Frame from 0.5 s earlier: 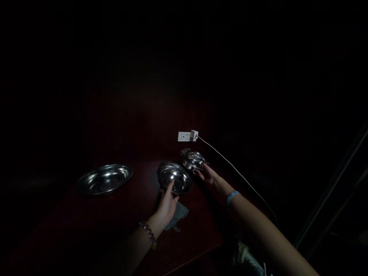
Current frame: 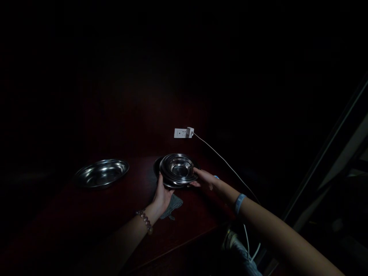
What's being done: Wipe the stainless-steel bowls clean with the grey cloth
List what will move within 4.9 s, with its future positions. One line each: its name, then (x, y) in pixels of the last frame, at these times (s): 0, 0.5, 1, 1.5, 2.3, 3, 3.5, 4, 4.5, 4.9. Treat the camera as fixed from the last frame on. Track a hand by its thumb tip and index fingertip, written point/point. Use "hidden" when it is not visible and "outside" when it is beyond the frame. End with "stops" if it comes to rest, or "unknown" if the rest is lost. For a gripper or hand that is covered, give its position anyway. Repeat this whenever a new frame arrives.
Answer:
grey cloth: (172, 205) (172, 205) (172, 205) (172, 205) (172, 205) (172, 205) (172, 205) (172, 205) (161, 206) (159, 205)
stainless-steel bowl: (176, 177) (176, 180) (177, 180) (176, 180) (176, 181) (192, 163) (192, 162) (191, 162) hidden hidden
small stainless-steel bowl: (183, 162) (177, 170) (178, 170) (176, 171) (177, 172) (192, 158) stops
left hand: (162, 171)/(168, 169) (162, 170)/(168, 168) (162, 170)/(169, 168) (163, 171)/(170, 169) (162, 170)/(170, 168) (165, 173)/(172, 172) (165, 174)/(174, 172) (160, 167)/(172, 166) (114, 168)/(110, 169) (107, 186)/(102, 186)

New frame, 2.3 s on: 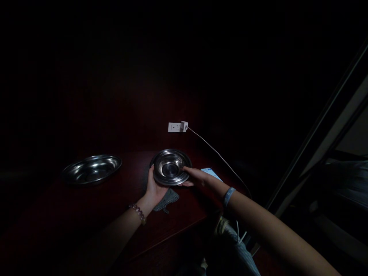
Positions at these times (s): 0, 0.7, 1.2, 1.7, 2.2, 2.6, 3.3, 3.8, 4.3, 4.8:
grey cloth: (167, 199) (167, 199) (167, 199) (167, 199) (156, 198) (153, 198) (159, 196) (184, 197) (174, 197) (164, 198)
stainless-steel bowl: (171, 174) (186, 156) (186, 156) (185, 155) hidden hidden hidden hidden hidden hidden
small stainless-steel bowl: (171, 166) (186, 152) stops
wide stainless-steel bowl: (92, 169) (92, 169) (92, 169) (92, 169) (98, 169) (96, 169) (107, 148) (146, 183) (156, 175) (132, 182)
left hand: (156, 164)/(164, 162) (159, 167)/(166, 166) (159, 168)/(168, 166) (154, 161)/(166, 160) (105, 163)/(101, 165) (99, 182)/(94, 182) (115, 160)/(113, 161) (138, 212)/(144, 207) unknown
right hand: (179, 167)/(176, 170) (190, 154)/(189, 155) (189, 151)/(189, 154) (190, 157)/(184, 157) (159, 191)/(157, 184) (155, 197)/(156, 187) (161, 197)/(158, 187) (168, 178)/(162, 173) (179, 178)/(173, 170) (170, 184)/(164, 177)

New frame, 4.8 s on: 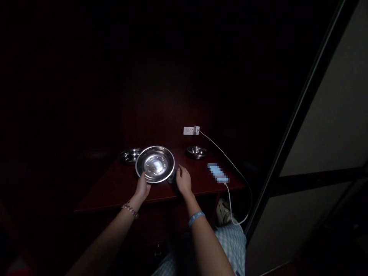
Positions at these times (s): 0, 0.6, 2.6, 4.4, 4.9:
grey cloth: (174, 177) (178, 175) (151, 178) (152, 180) (166, 173)
wide stainless-steel bowl: (155, 164) (157, 166) (161, 168) (164, 169) (166, 172)
right hand: (179, 169)/(176, 165) (177, 179)/(180, 174) (149, 188)/(148, 179) (152, 183)/(150, 181) (164, 175)/(165, 176)

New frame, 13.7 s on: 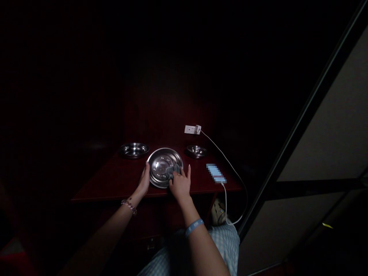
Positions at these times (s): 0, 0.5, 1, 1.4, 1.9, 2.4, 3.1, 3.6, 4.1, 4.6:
grey cloth: (173, 170) (173, 165) (154, 174) (156, 181) (160, 172) (191, 166) (182, 170) (182, 167) (167, 165) (155, 168)
wide stainless-steel bowl: (165, 168) (165, 168) (165, 168) (160, 164) (164, 160) (170, 164) (159, 171) (159, 172) (158, 171) (161, 171)
right hand: (170, 178)/(171, 174) (171, 178)/(171, 163) (159, 183)/(152, 175) (156, 188)/(153, 177) (165, 180)/(156, 170) (186, 159)/(183, 159) (177, 169)/(175, 167) (181, 168)/(181, 163) (161, 179)/(162, 162) (144, 189)/(144, 172)

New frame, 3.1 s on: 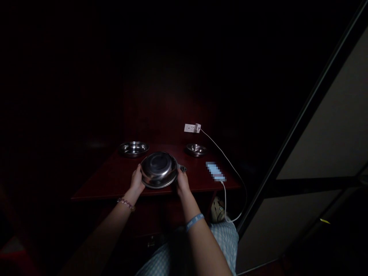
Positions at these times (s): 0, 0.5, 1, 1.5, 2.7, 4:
grey cloth: (182, 169) (181, 165) (167, 164) (155, 166) (180, 160) (176, 158)
left hand: (141, 164)/(146, 163) (141, 163)/(145, 164) (146, 160)/(150, 162) (149, 161)/(150, 164) (152, 161)/(155, 162) (150, 161)/(152, 163)
right hand: (177, 167)/(175, 165) (181, 166)/(181, 161) (161, 178)/(162, 160) (144, 188)/(144, 171) (178, 157)/(181, 155) (171, 170)/(171, 157)

